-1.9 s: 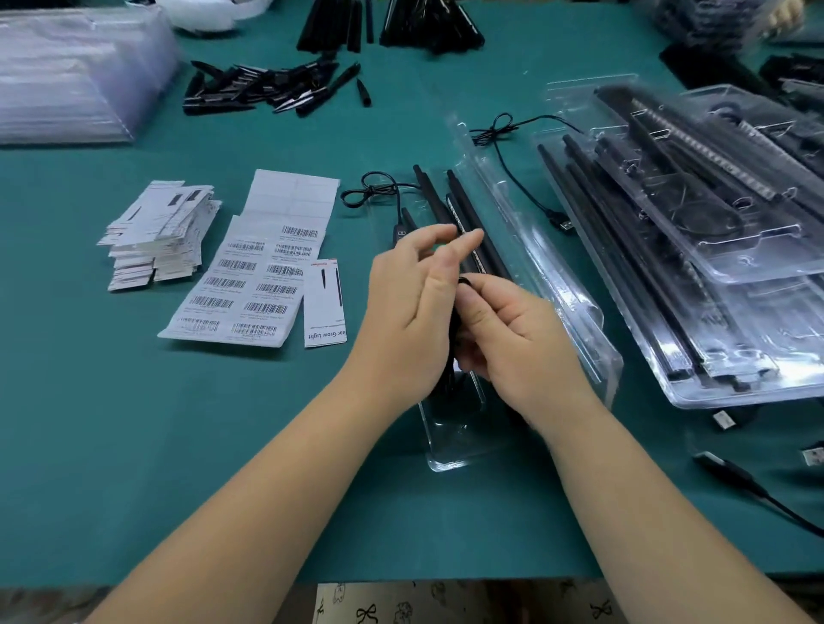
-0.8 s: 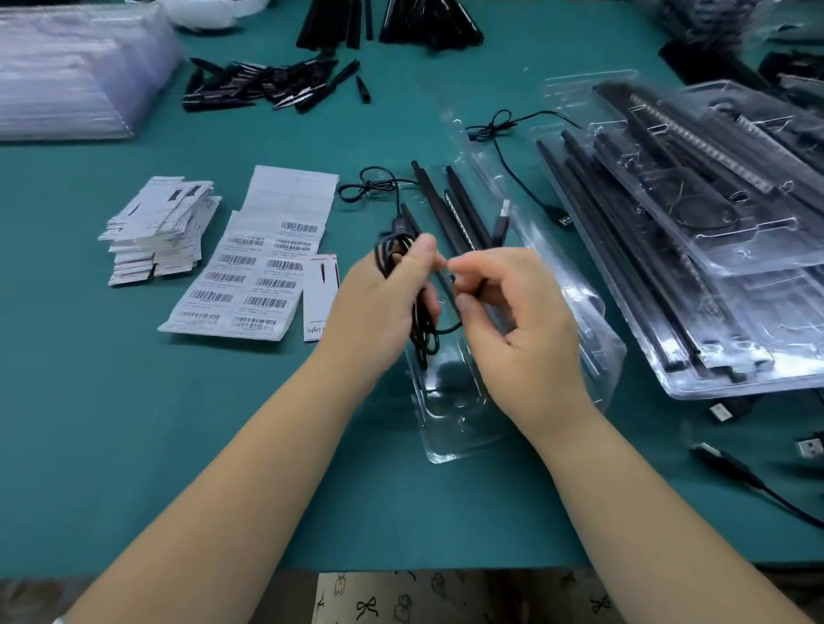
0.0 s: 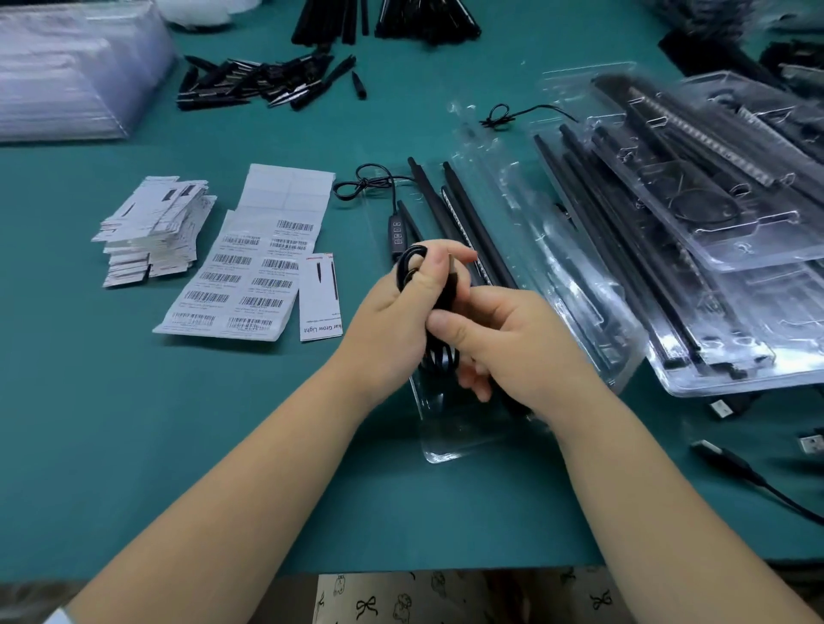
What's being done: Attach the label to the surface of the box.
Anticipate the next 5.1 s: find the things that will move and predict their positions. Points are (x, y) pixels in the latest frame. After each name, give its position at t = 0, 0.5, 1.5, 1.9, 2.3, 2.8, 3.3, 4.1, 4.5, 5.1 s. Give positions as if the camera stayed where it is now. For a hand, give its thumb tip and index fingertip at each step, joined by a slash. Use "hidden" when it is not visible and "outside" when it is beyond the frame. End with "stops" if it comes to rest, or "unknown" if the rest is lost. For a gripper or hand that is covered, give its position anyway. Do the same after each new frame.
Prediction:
black USB cable with inline switch: (435, 337) (446, 303) (440, 344) (444, 347) (440, 344) (431, 341) (432, 335) stops
left hand: (441, 243)/(472, 276) (414, 259)/(427, 281) (439, 297)/(420, 306) (432, 301)/(450, 289) (433, 306)/(440, 274) (407, 315)/(407, 291) (376, 269)/(384, 234) (391, 249)/(399, 232) (378, 250)/(379, 226) (405, 269)/(394, 251)
right hand: (418, 315)/(425, 331) (444, 314)/(470, 345) (435, 330)/(438, 310) (454, 363)/(447, 331) (437, 386)/(454, 359) (432, 404)/(448, 351) (429, 387)/(432, 326) (462, 381)/(461, 353) (462, 382)/(461, 356) (436, 370)/(434, 304)

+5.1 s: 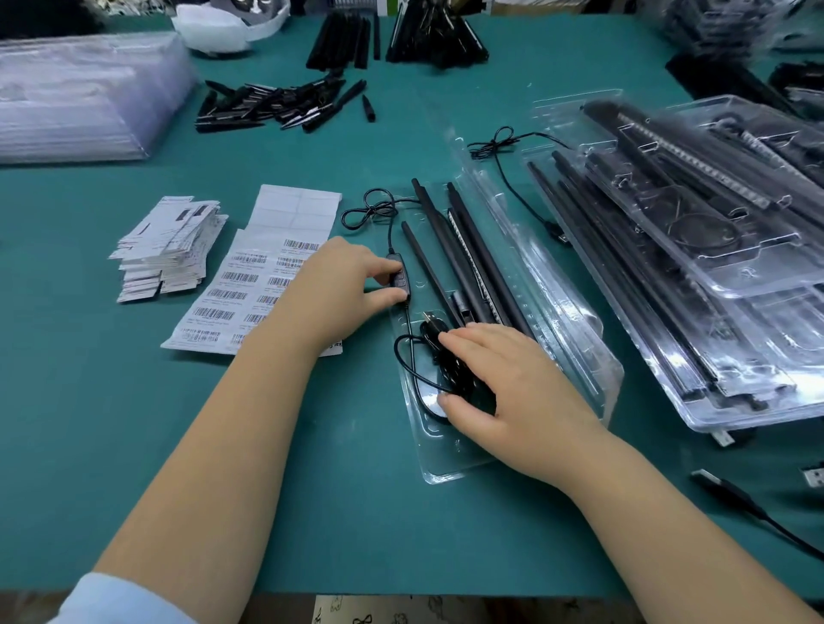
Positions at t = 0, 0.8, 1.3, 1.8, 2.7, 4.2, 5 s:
black USB cable with inline switch: (433, 354) (437, 363) (437, 378) (430, 367) (430, 366) (433, 370) (434, 373)
small white product label card: (332, 349) (332, 349) (332, 349) (332, 349) (332, 349) (332, 349) (330, 299)
left hand: (405, 289)/(396, 271) (413, 358)/(420, 326) (434, 364)/(439, 350) (358, 213)/(353, 224) (382, 217)/(389, 205) (416, 376)/(418, 334) (325, 297)/(303, 313)
right hand: (431, 391)/(431, 325) (422, 392)/(422, 324) (435, 385)/(432, 354) (429, 389)/(430, 341) (426, 387)/(431, 343) (430, 391)/(433, 348) (433, 392)/(437, 337)

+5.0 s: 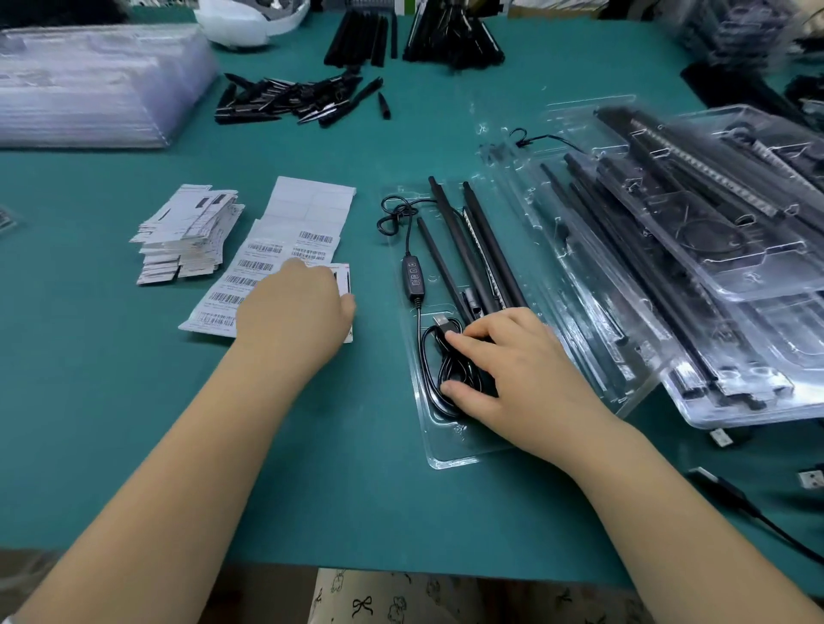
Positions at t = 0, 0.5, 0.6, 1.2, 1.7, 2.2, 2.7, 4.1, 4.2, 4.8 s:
black USB cable with inline switch: (442, 364) (441, 363) (442, 362) (440, 371) (443, 386) (444, 410) (416, 279) stops
small white product label card: (342, 289) (347, 300) (350, 299) (432, 316) (439, 322) (439, 350) (451, 355) (449, 355) (453, 352) (447, 358)
left hand: (338, 287)/(317, 302) (344, 298)/(320, 293) (358, 295)/(326, 293) (419, 311)/(411, 323) (433, 307)/(414, 338) (456, 333)/(442, 300) (450, 354)/(458, 295) (445, 371)/(445, 333) (423, 366)/(427, 339) (433, 339)/(407, 287)
right hand: (440, 383)/(446, 330) (437, 376)/(439, 329) (435, 377)/(439, 327) (433, 384)/(440, 330) (438, 375)/(455, 310) (467, 355)/(464, 335) (459, 376)/(471, 358) (491, 454)/(476, 398) (495, 456)/(476, 400) (487, 462)/(468, 407)

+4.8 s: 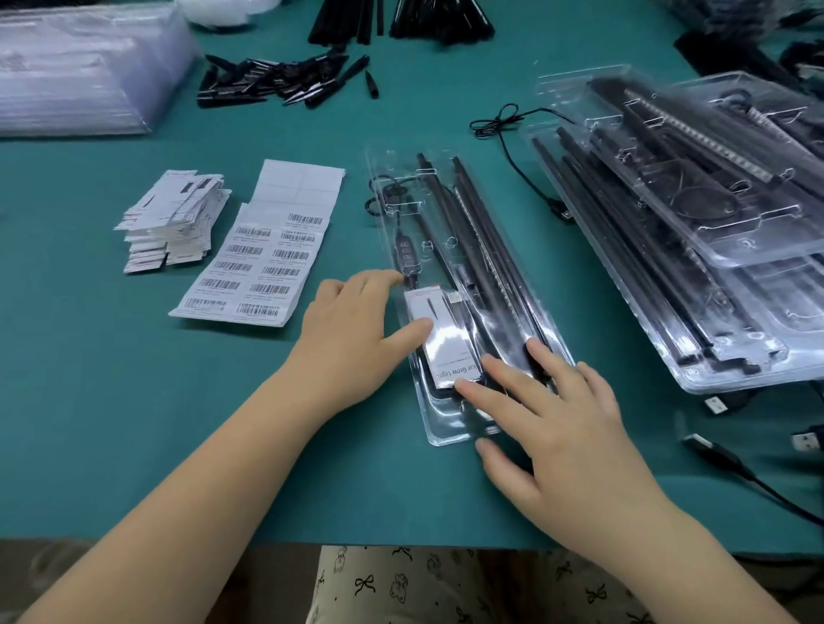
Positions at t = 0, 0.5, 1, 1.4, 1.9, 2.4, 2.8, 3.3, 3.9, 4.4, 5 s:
black USB cable with inline switch: (407, 257) (407, 257) (407, 257) (407, 257) (442, 384) (449, 381) (463, 322) (474, 347) stops
small white product label card: (442, 337) (442, 337) (443, 338) (448, 353) (458, 361) (455, 358) (446, 343) (440, 339) (448, 342) (433, 302) (449, 350)
clear plastic clamshell box with black light rods: (466, 293) (466, 292) (468, 290) (477, 290) (485, 292) (489, 294) (487, 295) (483, 294) (484, 295) (483, 294) (470, 289)
left hand: (427, 317)/(399, 267) (370, 312)/(391, 293) (444, 332)/(452, 285) (440, 330)/(453, 316) (465, 321)/(471, 308) (461, 322)/(473, 311) (455, 350)/(425, 292) (461, 350)/(441, 309) (462, 353)/(456, 311) (467, 338)/(446, 325) (440, 333)/(453, 277)
right hand: (484, 437)/(464, 383) (460, 415)/(478, 344) (469, 398)/(498, 324) (548, 367)/(550, 300) (577, 366)/(577, 295) (587, 362)/(583, 294) (585, 364)/(581, 294) (583, 364)/(580, 298) (582, 366)/(579, 296) (578, 366)/(577, 298) (574, 444)/(615, 357)

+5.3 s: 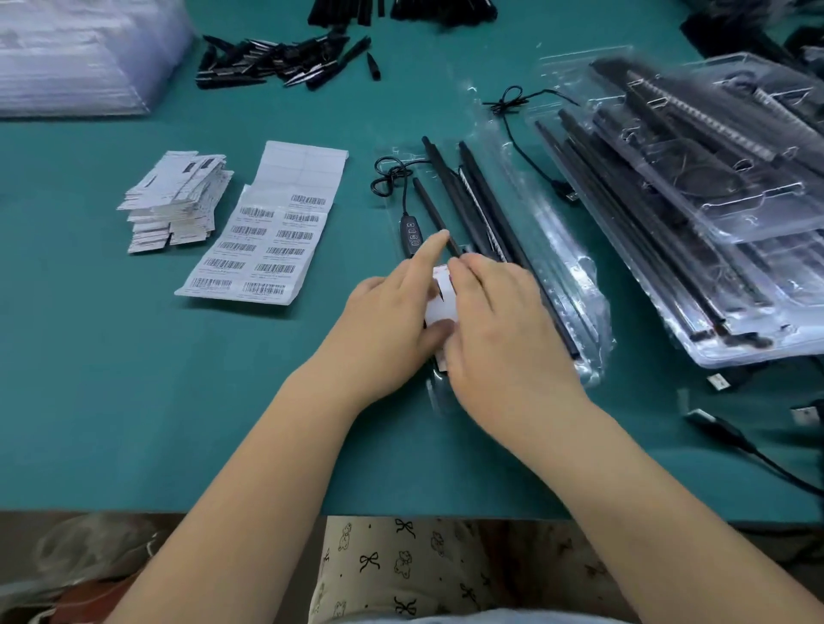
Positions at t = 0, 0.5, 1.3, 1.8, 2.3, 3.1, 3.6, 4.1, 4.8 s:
black USB cable with inline switch: (411, 235) (460, 290) (447, 305) (451, 290) (454, 291) (465, 299) stops
small white product label card: (440, 309) (445, 318) (446, 319) (448, 334) (442, 329) (451, 316) stops
clear plastic clamshell box with black light rods: (487, 257) (487, 257) (487, 257) (487, 257) (487, 257) (475, 270) (471, 274) (473, 275) (482, 274)
left hand: (448, 317)/(445, 229) (461, 324)/(436, 235) (459, 326)/(431, 278) (447, 288)/(451, 267) (440, 308)/(426, 315) (414, 291)/(435, 318) (467, 335)/(455, 270) (474, 356)/(457, 272) (432, 294)/(418, 292)
right hand: (464, 334)/(459, 281) (444, 275)/(447, 267) (470, 301)/(461, 289) (463, 309)/(452, 280) (462, 322)/(451, 299) (479, 379)/(469, 343) (487, 381)/(469, 349) (508, 412)/(477, 373) (506, 402)/(477, 376)

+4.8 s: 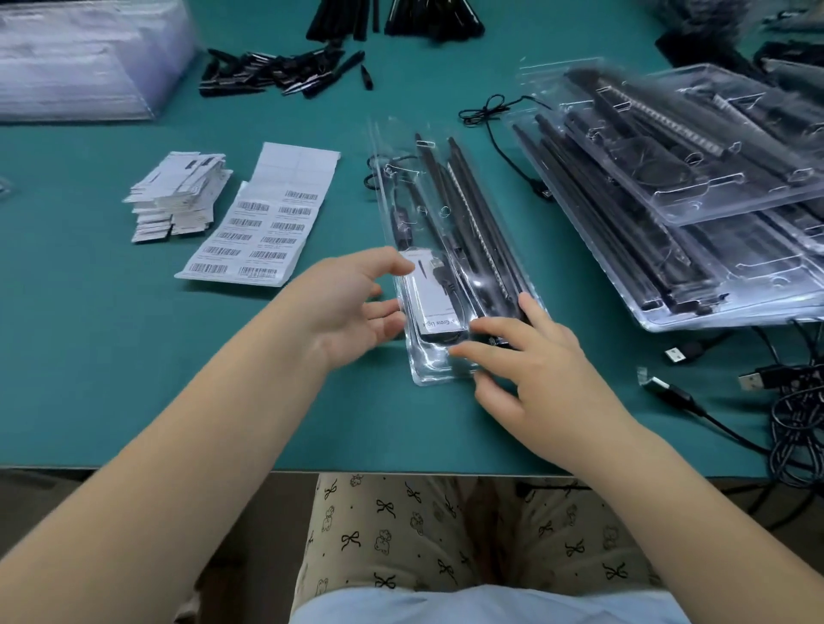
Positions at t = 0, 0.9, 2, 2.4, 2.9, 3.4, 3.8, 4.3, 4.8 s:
left hand: (410, 274)/(399, 274) (376, 171)/(373, 188) (385, 155)/(377, 159) (390, 176)/(379, 138) (405, 185)/(406, 158) (410, 182)/(404, 170) (368, 162)/(397, 171) (447, 142)/(426, 131) (459, 162)/(427, 155)

